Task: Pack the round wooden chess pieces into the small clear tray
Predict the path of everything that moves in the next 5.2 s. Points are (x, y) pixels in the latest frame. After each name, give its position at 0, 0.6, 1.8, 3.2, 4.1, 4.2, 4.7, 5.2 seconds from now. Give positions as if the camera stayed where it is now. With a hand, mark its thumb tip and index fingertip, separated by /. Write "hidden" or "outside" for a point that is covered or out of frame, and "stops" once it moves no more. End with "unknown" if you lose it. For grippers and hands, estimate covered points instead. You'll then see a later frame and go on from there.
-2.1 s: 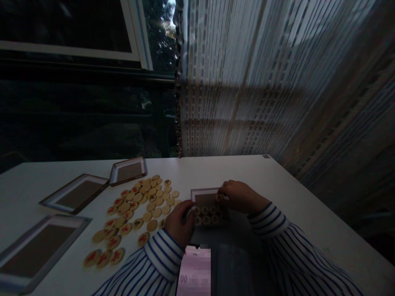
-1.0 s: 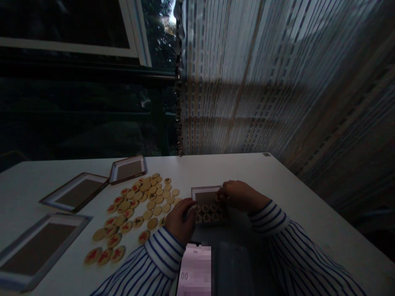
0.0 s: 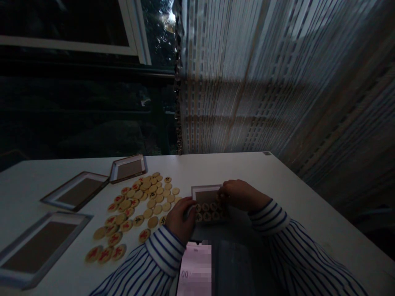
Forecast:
left hand: (194, 208)/(196, 203) (194, 207)/(197, 203) (154, 189)/(152, 185) (120, 203)/(125, 197) (129, 203)/(133, 199) (129, 203)/(133, 199) (131, 204)/(136, 197) (139, 201)/(139, 191)
right hand: (225, 198)/(221, 197) (223, 196)/(219, 194) (223, 182)/(220, 184) (166, 191)/(166, 191) (151, 191)/(155, 187) (151, 191)/(155, 187) (147, 188)/(149, 188) (139, 189)/(141, 193)

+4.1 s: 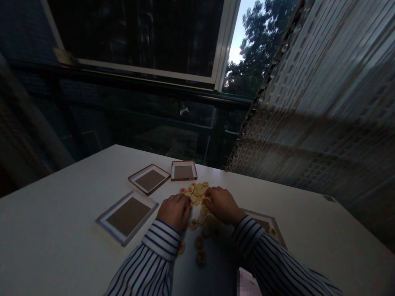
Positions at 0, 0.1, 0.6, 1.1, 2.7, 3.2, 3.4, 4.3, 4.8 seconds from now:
left hand: (190, 205)/(191, 202) (190, 205)/(191, 202) (190, 206)/(192, 200) (197, 206)/(197, 196) (196, 214)/(198, 216) (194, 214)/(198, 209) (193, 208)/(196, 201) (193, 206)/(196, 199) (193, 201)/(194, 195)

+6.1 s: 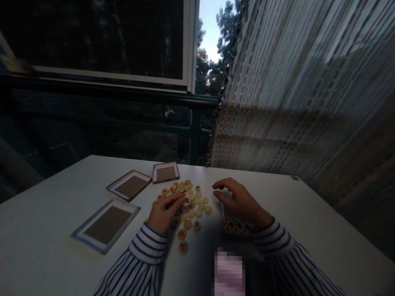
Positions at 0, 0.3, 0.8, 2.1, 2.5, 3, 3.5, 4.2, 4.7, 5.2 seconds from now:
round wooden chess piece with black character: (186, 201) (196, 205) (215, 203) (235, 205) (235, 205) (235, 208) (236, 208) (234, 205) (234, 205) (238, 204)
left hand: (185, 199)/(185, 195) (195, 202)/(193, 198) (214, 201)/(212, 197) (233, 205)/(233, 203) (232, 205)/(232, 204) (232, 205)/(232, 204) (234, 207)/(233, 204) (231, 205)/(228, 202) (232, 205)/(230, 202) (226, 205)/(224, 204)
right hand: (217, 193)/(213, 188) (228, 195)/(223, 192) (237, 195)/(231, 191) (240, 204)/(236, 204) (239, 205)/(234, 204) (238, 206)/(232, 205) (238, 205)/(231, 205) (234, 211)/(229, 203) (235, 210)/(230, 203) (240, 209)/(235, 203)

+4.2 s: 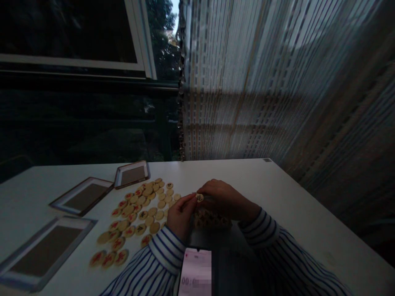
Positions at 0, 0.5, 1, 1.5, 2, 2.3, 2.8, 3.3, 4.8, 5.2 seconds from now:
round wooden chess piece with black character: (200, 198) (201, 198) (205, 196) (211, 197) (212, 202) (212, 202) stops
left hand: (198, 198)/(197, 195) (199, 199)/(199, 196) (194, 199)/(194, 198) (192, 207)/(194, 200) (193, 209)/(195, 201) (193, 209)/(196, 201) (193, 209)/(195, 201) (193, 209)/(196, 202) (193, 208)/(196, 203) (191, 204)/(192, 199)
right hand: (200, 204)/(197, 196) (201, 203)/(198, 197) (207, 201)/(204, 195) (213, 200)/(211, 198) (214, 203)/(214, 201) (214, 204)/(213, 202) (215, 204)/(212, 201) (215, 204)/(213, 202) (219, 192)/(219, 193) (219, 184)/(220, 186)

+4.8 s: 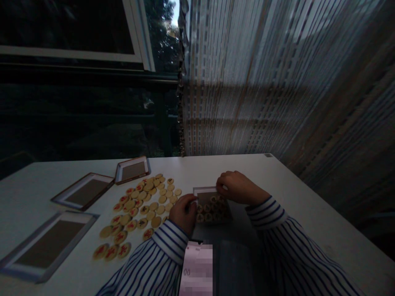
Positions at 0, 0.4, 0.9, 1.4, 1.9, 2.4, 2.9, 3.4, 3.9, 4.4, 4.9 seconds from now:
round wooden chess piece with black character: (170, 182) (170, 182) (170, 182) (170, 182) (170, 182) (170, 181) (170, 181) (172, 174) (176, 168) (184, 166) (194, 179)
left hand: (194, 203)/(196, 198) (192, 199)/(193, 194) (186, 181)/(184, 177) (175, 171)/(174, 166) (166, 179)/(171, 175) (168, 181)/(174, 178) (170, 180)/(174, 179) (170, 176)/(172, 169) (175, 171)/(176, 162) (184, 171)/(184, 161) (193, 183)/(195, 172)
right hand: (220, 187)/(220, 188) (220, 179)/(221, 180) (220, 176)/(219, 178) (213, 171)/(212, 171) (205, 173)/(205, 172) (205, 175)/(205, 174) (206, 176)/(204, 174) (206, 175)/(206, 174) (207, 174)/(205, 173) (208, 172)/(207, 171) (210, 171)/(208, 169)

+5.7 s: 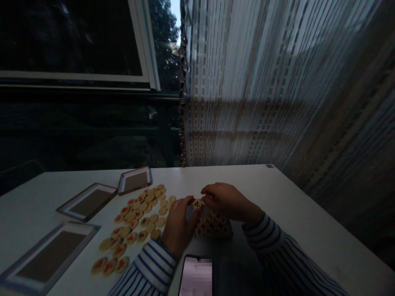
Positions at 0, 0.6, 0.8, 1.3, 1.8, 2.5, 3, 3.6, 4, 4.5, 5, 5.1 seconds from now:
round wooden chess piece with black character: (197, 204) (200, 207) (200, 205) (200, 205) (200, 206) (203, 203) (205, 205) (206, 209) stops
left hand: (197, 210)/(194, 199) (200, 212)/(198, 203) (198, 210)/(198, 202) (196, 207)/(198, 203) (196, 207)/(196, 204) (193, 210)/(196, 202) (192, 213)/(198, 205) stops
right hand: (204, 199)/(202, 193) (202, 204)/(200, 203) (203, 203)/(200, 204) (202, 206)/(198, 203) (201, 210)/(198, 204) (206, 206)/(203, 201) (210, 209)/(207, 204) (210, 212)/(210, 210) stops

